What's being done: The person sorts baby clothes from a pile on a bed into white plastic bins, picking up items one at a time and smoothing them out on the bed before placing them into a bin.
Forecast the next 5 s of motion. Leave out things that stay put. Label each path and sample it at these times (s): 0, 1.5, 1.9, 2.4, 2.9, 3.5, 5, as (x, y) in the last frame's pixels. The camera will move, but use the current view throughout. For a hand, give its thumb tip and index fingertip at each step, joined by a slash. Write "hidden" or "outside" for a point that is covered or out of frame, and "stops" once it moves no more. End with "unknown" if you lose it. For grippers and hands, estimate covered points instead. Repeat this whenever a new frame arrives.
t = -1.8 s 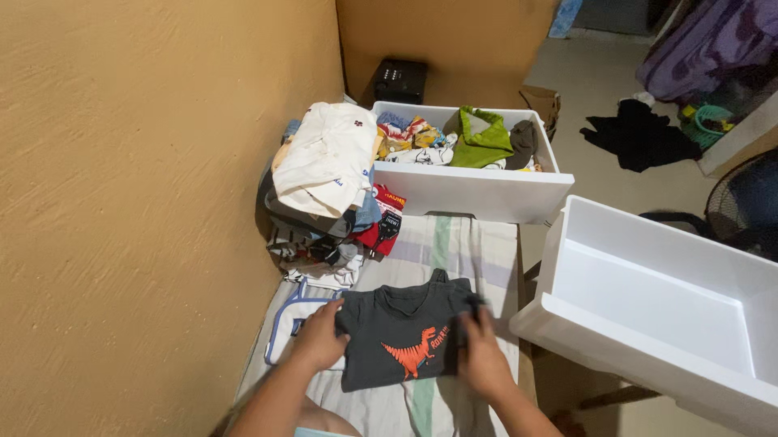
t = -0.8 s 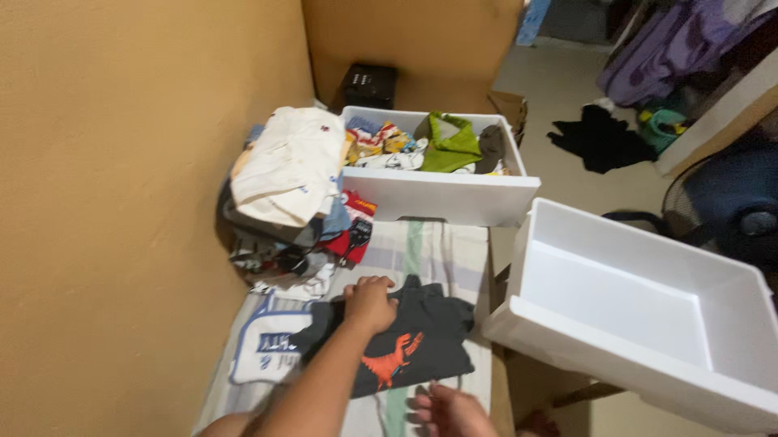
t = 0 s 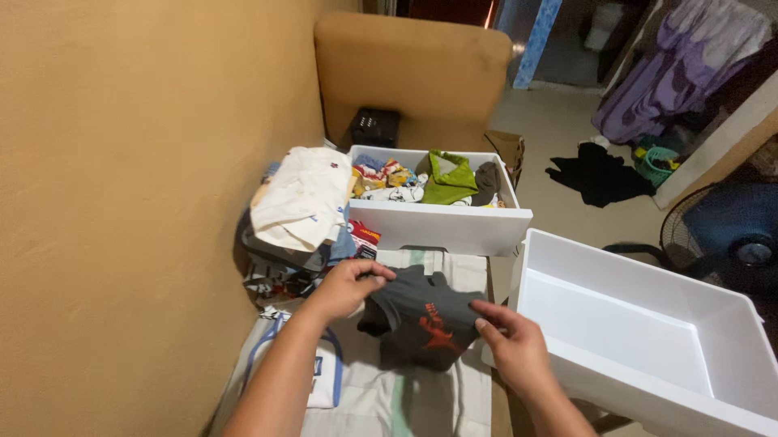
dark gray T-shirt with orange dinosaur: (423, 318) (404, 339) (401, 340) (398, 353) (430, 290) (434, 279) (434, 279)
white collared baby shirt: (301, 197) (301, 197) (301, 197) (301, 197) (301, 197) (294, 177) (462, 313)
left hand: (385, 285)/(394, 274) (375, 327)/(362, 323) (401, 351)/(408, 378) (398, 357)/(400, 336) (413, 283)/(399, 268) (295, 209)/(295, 189) (438, 335)/(450, 325)
right hand: (478, 326)/(477, 307) (439, 329)/(450, 330) (435, 352)/(450, 347) (453, 333)/(443, 330) (435, 271)/(460, 255) (344, 206)/(352, 193) (495, 315)/(485, 319)

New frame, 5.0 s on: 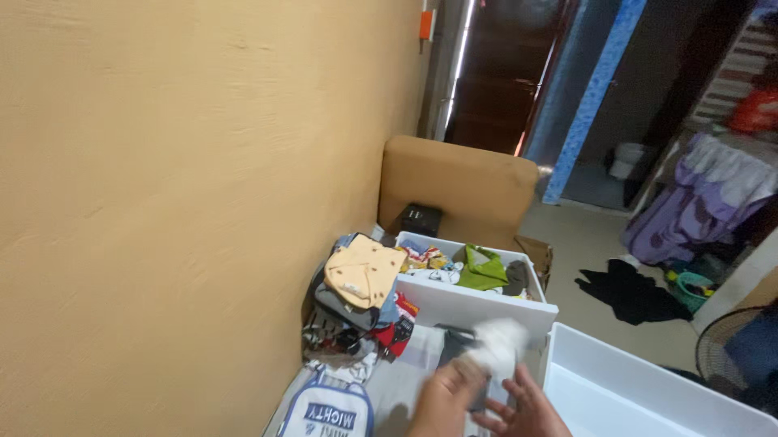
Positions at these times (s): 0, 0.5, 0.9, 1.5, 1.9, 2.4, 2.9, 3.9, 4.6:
white collared baby shirt: (492, 350) (434, 404) (440, 403) (425, 408) (429, 412) (432, 414) (430, 413) (430, 400) (430, 407)
left hand: (472, 373)/(480, 368) (418, 390)/(440, 393) (412, 385)/(431, 387) outside/(399, 432) (427, 402)/(418, 381) (435, 374)/(427, 365) (426, 390)/(443, 361) (433, 410)/(434, 410) (435, 424)/(441, 409)
right hand: (516, 369)/(508, 376) outside (467, 405)/(467, 396) outside outside outside outside (445, 413)/(440, 407) (446, 425)/(448, 429)

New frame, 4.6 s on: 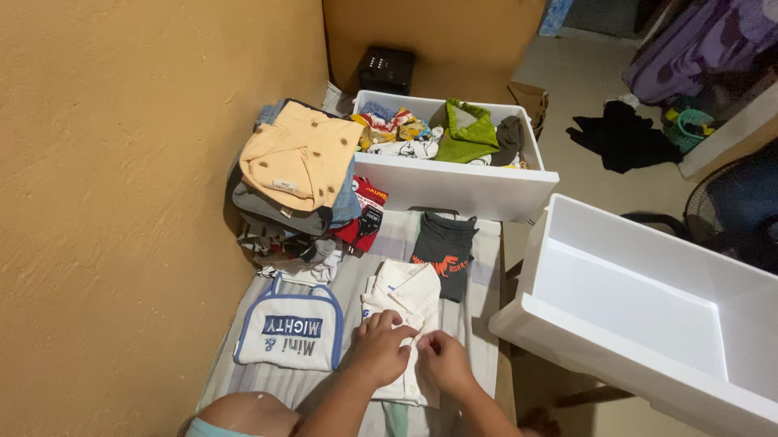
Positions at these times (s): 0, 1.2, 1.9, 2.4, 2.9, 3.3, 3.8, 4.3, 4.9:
left hand: (406, 350)/(414, 333) (405, 325)/(410, 317) (405, 315)/(403, 316) (404, 350)/(402, 337) (401, 348)/(402, 348) (392, 347)/(398, 347) (399, 345)/(392, 346) (395, 346)/(390, 347) (401, 340)/(394, 342)
right hand: (421, 343)/(423, 346) (431, 320)/(436, 305) (415, 340)/(414, 344) (418, 343)/(418, 350) (414, 345)/(416, 350) (412, 346)/(416, 350) (406, 353)/(415, 351) (410, 363)/(422, 334) (419, 337)/(425, 350)

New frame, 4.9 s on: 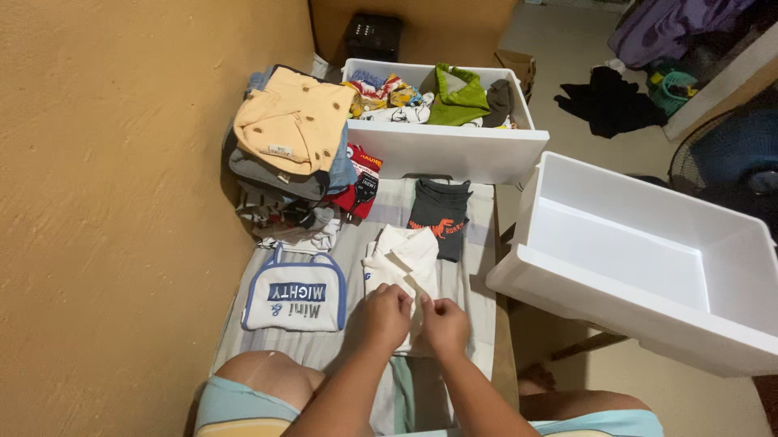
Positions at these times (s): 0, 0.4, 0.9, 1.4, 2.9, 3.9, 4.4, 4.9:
left hand: (410, 299)/(404, 301) (415, 298)/(410, 299) (412, 300)/(409, 302) (416, 302)/(408, 306) (416, 305)/(393, 288) (413, 299)/(402, 286) stops

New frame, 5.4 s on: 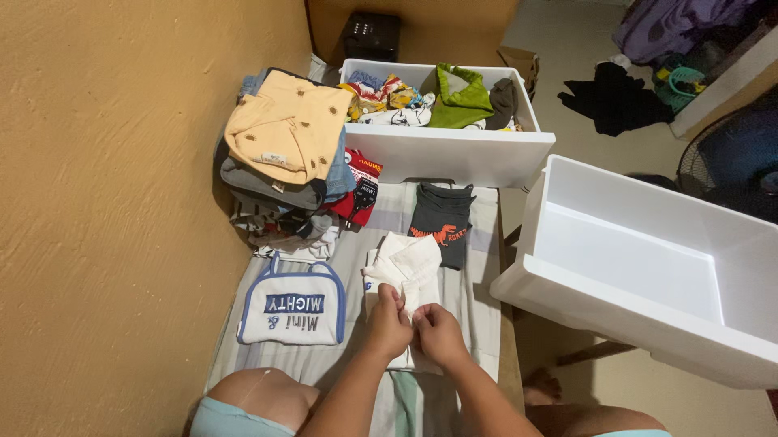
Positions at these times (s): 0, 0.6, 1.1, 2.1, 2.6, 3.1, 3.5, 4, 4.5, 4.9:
white collared baby shirt: (404, 296) (411, 300) (413, 348) (384, 290) (344, 242) stops
peach patterned baby shirt: (286, 126) (286, 126) (286, 126) (286, 126) (262, 122) (236, 117) (372, 309) (409, 317) (396, 302) (393, 300)
left hand: (404, 311)/(394, 296) (403, 313)/(390, 295) (392, 359)/(384, 333) (390, 320)/(377, 297) (343, 286)/(325, 268) (327, 265)/(328, 261) (264, 264)/(353, 241) (386, 305)/(409, 288) (377, 286)/(377, 296) (367, 302)/(366, 286)
right hand: (418, 315)/(417, 318) (419, 317)/(422, 319) (432, 332)/(442, 336) (410, 321)/(418, 282) (326, 176)/(339, 167) (296, 155)/(324, 139) (438, 236)/(416, 218) (452, 252)/(471, 238) (425, 295)/(431, 294) (418, 319)/(425, 297)

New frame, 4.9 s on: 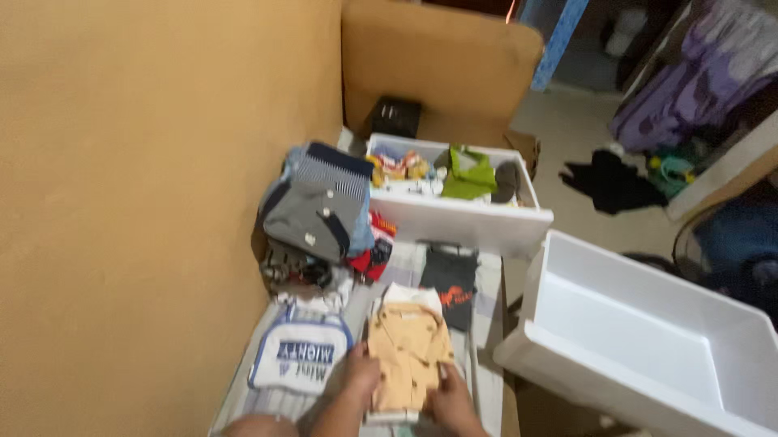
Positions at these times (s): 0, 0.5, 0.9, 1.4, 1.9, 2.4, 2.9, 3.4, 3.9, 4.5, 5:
peach patterned baby shirt: (408, 356) (413, 342) (456, 303) (448, 295) stops
gray and navy striped polo shirt: (314, 204) (314, 204) (314, 204) (319, 192) (324, 208) (352, 213) (371, 370) (405, 393) (398, 364) (383, 359) (380, 363)
left hand: (381, 357)/(382, 342) (405, 363)/(400, 349) (433, 326)/(423, 312) (327, 209)/(313, 184) (315, 196)/(307, 186) (325, 217)/(336, 205) (338, 314)/(396, 302) (413, 397)/(416, 399) (381, 351)/(365, 345) (358, 335)/(342, 329) (354, 330)/(347, 323)
right hand: (430, 379)/(437, 357) (430, 371)/(447, 342) (475, 335)/(486, 317) (375, 267)/(383, 247) (349, 214)/(360, 212) (397, 201)/(390, 188) (409, 368)/(388, 350) (439, 385)/(429, 377) (442, 378)/(445, 363) (421, 335)/(425, 328) (430, 364)/(434, 363)

